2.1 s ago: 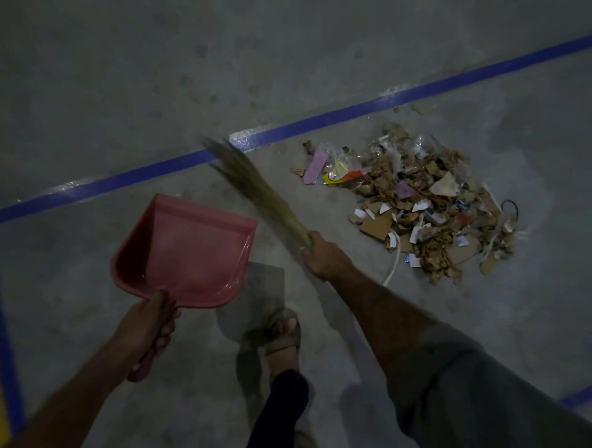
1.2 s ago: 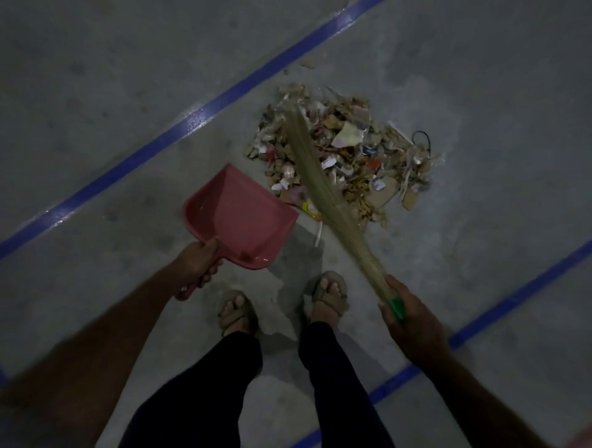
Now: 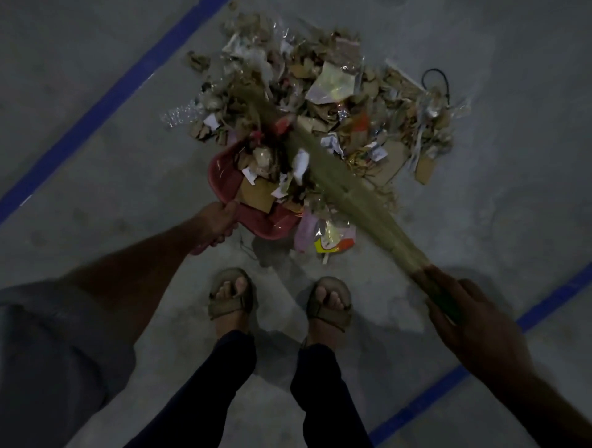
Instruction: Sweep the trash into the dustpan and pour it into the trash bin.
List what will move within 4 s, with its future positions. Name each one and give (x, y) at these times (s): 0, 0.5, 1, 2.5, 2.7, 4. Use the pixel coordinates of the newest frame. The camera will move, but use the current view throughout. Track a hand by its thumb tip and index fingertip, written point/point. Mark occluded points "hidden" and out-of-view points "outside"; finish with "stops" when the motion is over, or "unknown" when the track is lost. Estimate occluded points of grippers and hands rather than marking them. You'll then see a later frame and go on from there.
red plastic dustpan: (252, 188) (269, 193) (256, 218) hidden hidden hidden
grass broom with green handle: (356, 201) (349, 207) (365, 277) hidden hidden hidden
red and yellow plastic wrapper: (333, 237) (333, 237) (506, 328) hidden hidden hidden
left hand: (237, 198)/(235, 225) (253, 203)/(253, 230) (234, 253)/(248, 297) unknown
right hand: (429, 308)/(431, 268) (398, 293)/(400, 256) outside/(486, 405) unknown

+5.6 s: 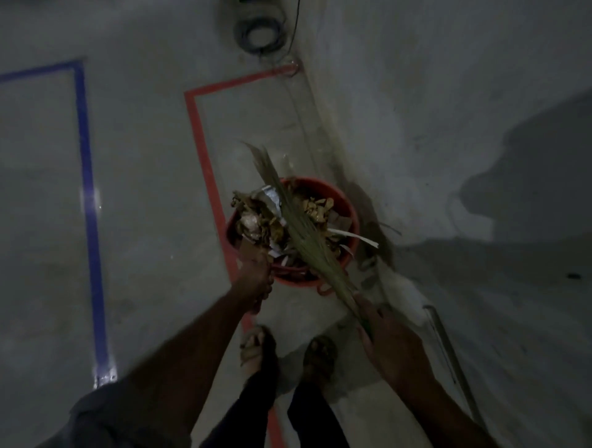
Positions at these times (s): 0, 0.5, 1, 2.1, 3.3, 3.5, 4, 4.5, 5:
red plastic dustpan: (264, 238) (256, 251) (249, 264) (147, 293) hidden hidden hidden outside outside
grass broom with green handle: (313, 245) (305, 238) (298, 232) (231, 285) hidden hidden hidden outside outside
bunch of cardboard scraps: (278, 224) (286, 224) (294, 224) (294, 224) (294, 224) (294, 224) hidden hidden hidden

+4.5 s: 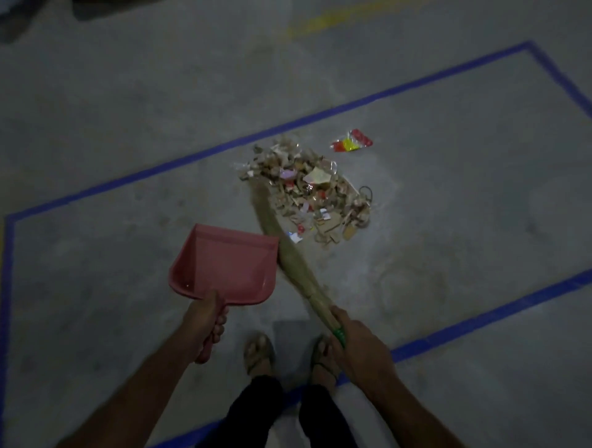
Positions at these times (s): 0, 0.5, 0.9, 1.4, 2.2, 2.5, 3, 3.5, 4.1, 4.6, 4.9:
red plastic dustpan: (225, 266) (243, 260) (233, 242) (228, 247) (195, 218) (210, 195) (218, 176) (216, 168) (245, 166) (257, 184) (264, 187)
grass broom with green handle: (296, 268) (314, 242) (326, 238) (332, 218) (267, 207) (292, 189) (292, 166) (291, 146) (279, 179) (318, 193) (292, 206)
pile of cardboard and paper scraps: (310, 189) (310, 189) (302, 180) (294, 173) (284, 167) (296, 163) (306, 179) (306, 179) (308, 178) (304, 187) (313, 185)
bunch of plastic and paper scraps: hidden hidden hidden hidden hidden hidden hidden hidden (261, 151) (270, 175) (276, 172)
left hand: (214, 290)/(225, 311) (233, 274)/(241, 289) (222, 258)/(228, 272) (214, 259)/(220, 277) (182, 231)/(190, 247) (197, 207)/(205, 222) (204, 182)/(204, 197) (202, 167)/(198, 178) (232, 166)/(224, 174) (242, 183)/(234, 193) (249, 189)/(243, 200)
right hand: (331, 332)/(336, 303) (351, 272)/(353, 259) (370, 280)/(370, 261) (362, 254)/(367, 240) (294, 230)/(298, 222) (330, 219)/(330, 209) (308, 211)/(313, 193) (297, 183)/(304, 168) (287, 214)/(291, 198) (323, 238)/(332, 221) (298, 241)/(304, 226)

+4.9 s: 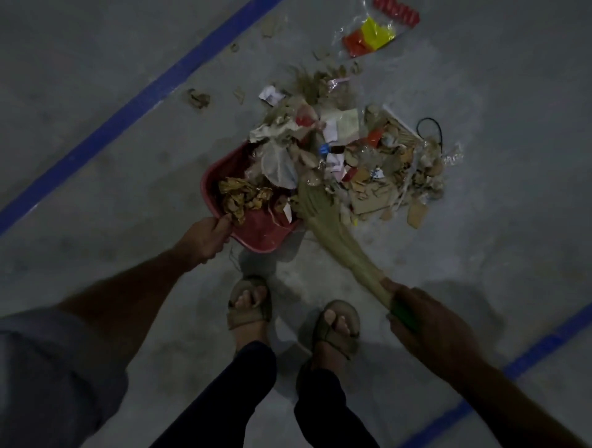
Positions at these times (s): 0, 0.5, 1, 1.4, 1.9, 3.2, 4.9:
red plastic dustpan: (256, 198) (261, 227) hidden hidden hidden hidden outside
grass broom with green handle: (338, 236) (365, 302) hidden hidden hidden hidden outside
pile of cardboard and paper scraps: (347, 157) (393, 185) stops
bunch of plastic and paper scraps: (276, 166) (282, 154) outside hidden hidden hidden outside
left hand: (230, 213)/(227, 239) (231, 263)/(237, 305) unknown
right hand: (389, 321)/(386, 281) outside unknown

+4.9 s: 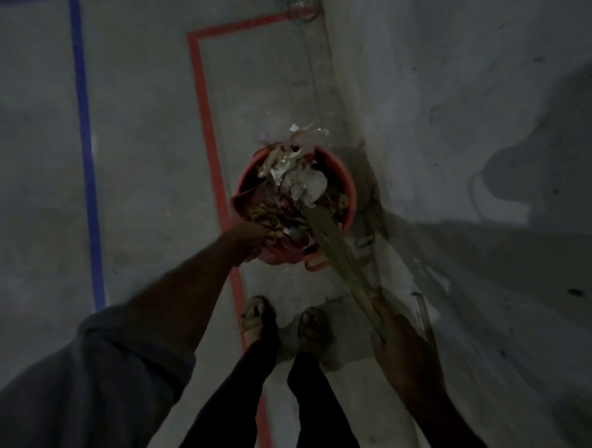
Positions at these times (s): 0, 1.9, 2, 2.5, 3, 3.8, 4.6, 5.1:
red plastic dustpan: (273, 222) (226, 245) (227, 247) (164, 283) outside outside outside outside
grass broom with green handle: (338, 249) (292, 206) (294, 213) (285, 280) outside hidden outside outside
left hand: (267, 236)/(263, 245) (207, 257)/(208, 280) (206, 260)/(208, 284) (137, 306)/(147, 348) outside outside outside outside
right hand: (372, 330)/(374, 300) (323, 255)/(326, 250) (328, 273)/(333, 258) (370, 440)/(375, 390) outside outside outside outside

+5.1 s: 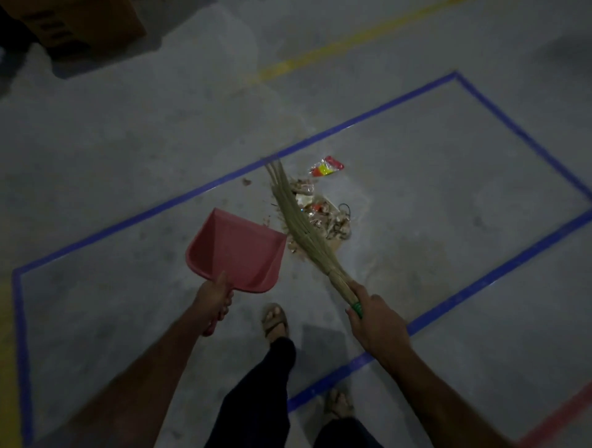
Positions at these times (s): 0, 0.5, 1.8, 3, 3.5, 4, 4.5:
red plastic dustpan: (237, 252) (239, 237) (261, 223) (217, 193) (212, 186) (237, 181) (252, 190)
grass broom with green handle: (311, 242) (299, 263) (343, 223) (269, 198) (256, 185) (296, 184) (320, 161)
pile of cardboard and paper scraps: (317, 217) (317, 217) (310, 205) (304, 200) stops
left hand: (223, 271)/(231, 294) (229, 251)/(233, 265) (251, 232)/(256, 246) (206, 204)/(210, 215) (199, 191)/(199, 203) (224, 186)/(223, 198) (241, 191)/(237, 203)
right hand: (346, 306)/(353, 279) (319, 277)/(317, 264) (383, 231)/(379, 223) (294, 224)/(294, 213) (264, 206)/(271, 203) (305, 220)/(312, 208) (330, 184)/(332, 177)

